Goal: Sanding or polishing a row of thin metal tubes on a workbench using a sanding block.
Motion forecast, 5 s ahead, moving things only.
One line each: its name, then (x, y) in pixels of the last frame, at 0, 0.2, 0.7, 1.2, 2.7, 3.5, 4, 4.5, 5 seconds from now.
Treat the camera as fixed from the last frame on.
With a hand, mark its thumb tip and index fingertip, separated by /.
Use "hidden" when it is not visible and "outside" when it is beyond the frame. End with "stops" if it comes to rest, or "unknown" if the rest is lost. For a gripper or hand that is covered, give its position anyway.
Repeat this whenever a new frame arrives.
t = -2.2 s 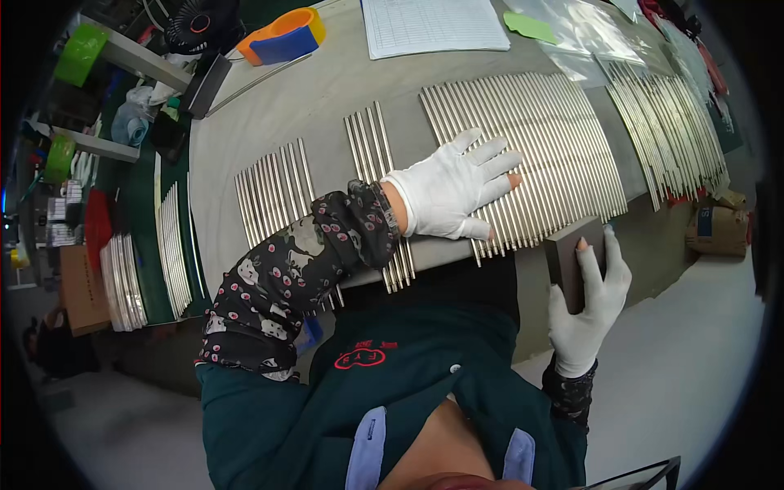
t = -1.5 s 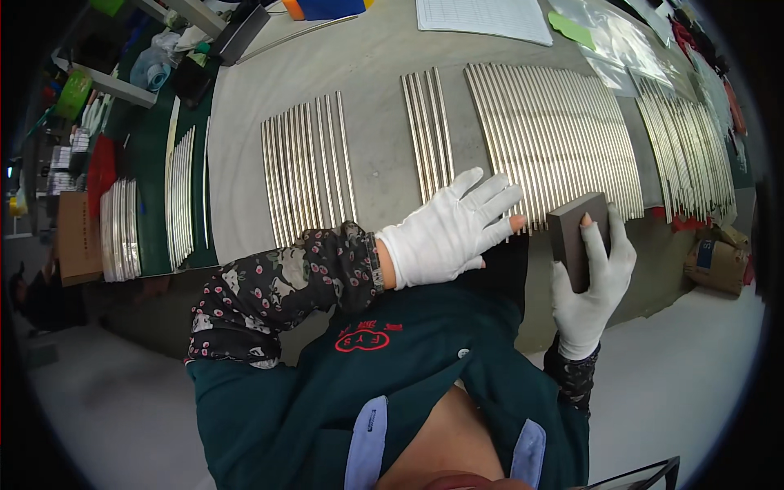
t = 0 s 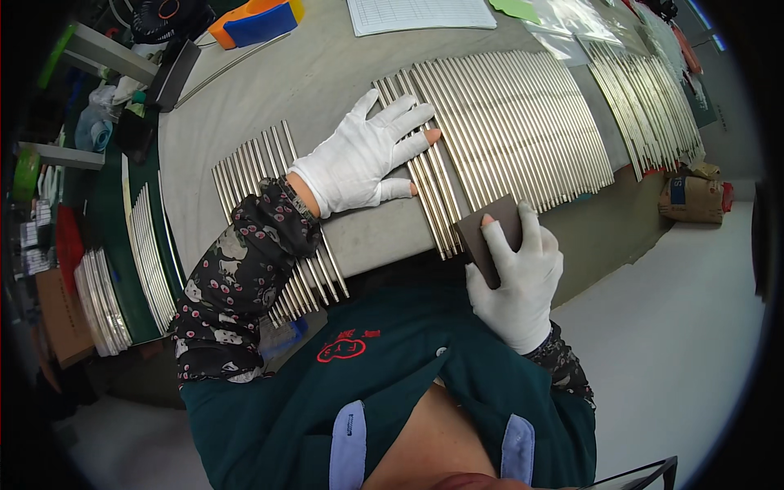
dark sanding block: (490, 236) (474, 185) (493, 231) (466, 191) (481, 239) (481, 245) (509, 253) (471, 204) (484, 245)
left hand: (410, 191)/(437, 131) (413, 191)/(439, 131) (407, 190)/(441, 129) (412, 194)/(442, 131) (409, 198)/(437, 132) (410, 208)/(436, 136) (405, 207)/(431, 138) (408, 217)/(442, 150) (413, 216)/(439, 148)
right hand: (479, 270)/(487, 220) (465, 216)/(471, 167) (483, 265)/(490, 214) (458, 232)/(467, 183) (472, 273)/(477, 224) (469, 275)/(475, 226) (496, 292)/(505, 239) (464, 239)/(467, 187) (475, 274)/(477, 226)

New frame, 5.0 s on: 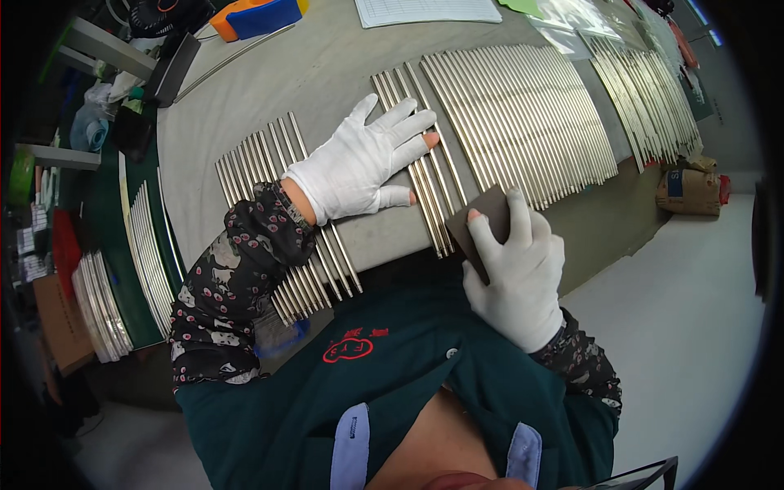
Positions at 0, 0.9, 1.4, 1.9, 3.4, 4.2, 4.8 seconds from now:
dark sanding block: (481, 229) (476, 219) (533, 230) (501, 225) hidden (501, 236) (478, 235)
left hand: (409, 203)/(433, 133) (406, 199)/(435, 136) (409, 196)/(434, 133) (416, 195)/(447, 131) (435, 150)/(477, 109) (388, 209)/(419, 149) (391, 210)/(428, 151)
right hand: (473, 259)/(473, 210) (470, 253)/(471, 205) (521, 264)/(533, 212) (495, 265)/(498, 210) unknown

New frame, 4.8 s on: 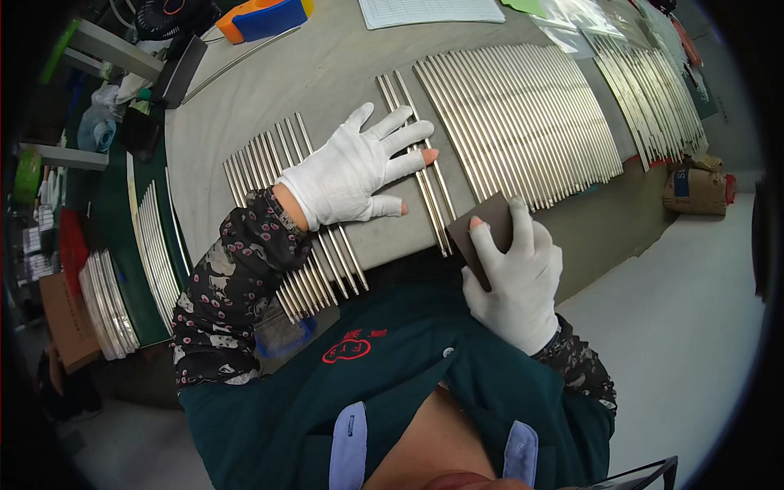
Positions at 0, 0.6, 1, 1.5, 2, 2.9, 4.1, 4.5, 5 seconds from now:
dark sanding block: (483, 235) (472, 208) (505, 247) (490, 236) (525, 249) (500, 232) (469, 199) (502, 235) (474, 223)
left hand: (396, 210)/(432, 151) (397, 207)/(433, 148) (401, 206)/(434, 147) (409, 204)/(445, 144) (415, 199)/(450, 142) unknown
right hand: (473, 270)/(474, 221) (466, 240)/(466, 194) (498, 286)/(502, 237) (482, 269)/(486, 221) (513, 289)/(522, 237) (495, 269)/(500, 219) (465, 231)/(464, 181) (493, 275)/(497, 224) (467, 257)/(468, 208)

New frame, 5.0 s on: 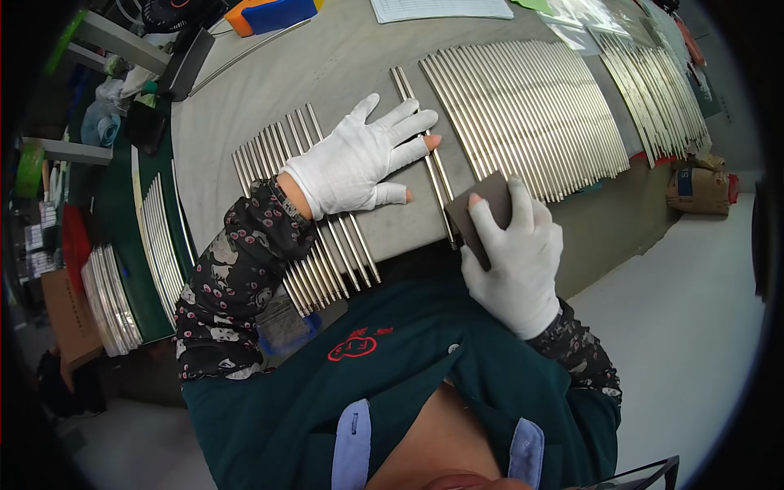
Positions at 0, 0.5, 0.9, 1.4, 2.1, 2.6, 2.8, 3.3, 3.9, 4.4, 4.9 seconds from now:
dark sanding block: (481, 216) (463, 175) (472, 203) (488, 235) (477, 235) (475, 235) (450, 182) (487, 250) (467, 229) (447, 177) (528, 235)
thin metal tube: (426, 158) (424, 158) (424, 157) (420, 158) (415, 159) (411, 160) (410, 159) (414, 160) (410, 161) stops
left hand: (405, 200)/(438, 136) (404, 198)/(436, 134) (405, 197)/(435, 134) (405, 197)/(436, 135) (395, 192)/(423, 135) (387, 200)/(421, 139) (387, 199)/(420, 137) (390, 199)/(421, 138) (396, 208)/(428, 149) (393, 205)/(429, 148) (402, 206)/(414, 161)
right hand: (474, 250)/(475, 201) (459, 209)/(457, 162) (471, 243)/(465, 193) (485, 274)/(484, 222) (476, 271)/(469, 225) (475, 274)/(469, 226) (449, 219)/(446, 172) (488, 287)/(480, 242) (466, 270)/(458, 223) (448, 214)/(445, 168) (520, 276)/(525, 225)

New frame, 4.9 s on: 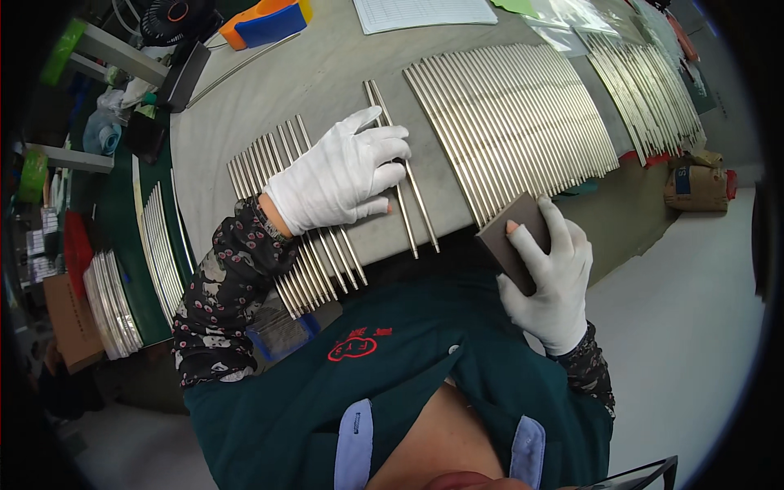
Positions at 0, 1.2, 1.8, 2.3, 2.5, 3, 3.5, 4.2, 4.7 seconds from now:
dark sanding block: (514, 239) (474, 168) (496, 201) (514, 231) (502, 233) (456, 176) (481, 233) (466, 219) (433, 156)
thin metal tube: (393, 170) (388, 171) (388, 171) (421, 159) (425, 157) (424, 155) (424, 156) (421, 155) (414, 148)
thin metal tube: (408, 165) hidden (437, 157) (434, 153) (434, 153) hidden hidden hidden hidden
right hand: (508, 279)/(511, 229) (467, 201)/(472, 156) unknown

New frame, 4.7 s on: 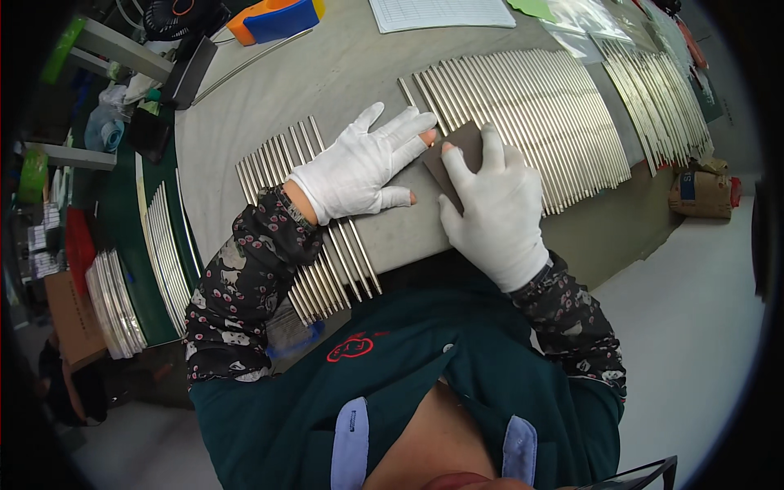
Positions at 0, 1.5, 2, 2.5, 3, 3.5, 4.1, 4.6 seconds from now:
dark sanding block: (454, 163) (505, 229) (506, 251) (491, 248) (505, 249) (469, 211) (505, 246) (472, 231)
thin metal tube: (435, 154) (444, 166) (438, 166) (438, 167) (437, 167) (434, 165) (432, 169) (429, 169)
right hand: (457, 202)/(455, 152) (502, 267)/(502, 215) (499, 288)/(502, 240) (483, 279)/(481, 232) (500, 287)/(501, 243) (469, 249)/(465, 201) (502, 286)/(501, 237) (475, 272)/(467, 221)

